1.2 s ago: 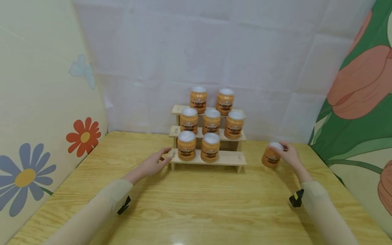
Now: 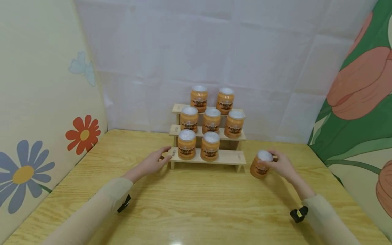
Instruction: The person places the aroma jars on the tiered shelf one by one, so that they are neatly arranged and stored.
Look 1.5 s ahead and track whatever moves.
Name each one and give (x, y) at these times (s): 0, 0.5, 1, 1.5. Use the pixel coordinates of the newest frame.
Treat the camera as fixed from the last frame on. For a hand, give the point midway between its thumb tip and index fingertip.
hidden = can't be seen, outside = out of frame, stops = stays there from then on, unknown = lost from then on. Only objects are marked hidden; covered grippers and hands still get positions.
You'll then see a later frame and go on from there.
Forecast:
orange aroma jar with white lid: (261, 165) (259, 165) (251, 152) (237, 149)
right hand: (248, 155) (248, 153) (241, 142) (226, 138)

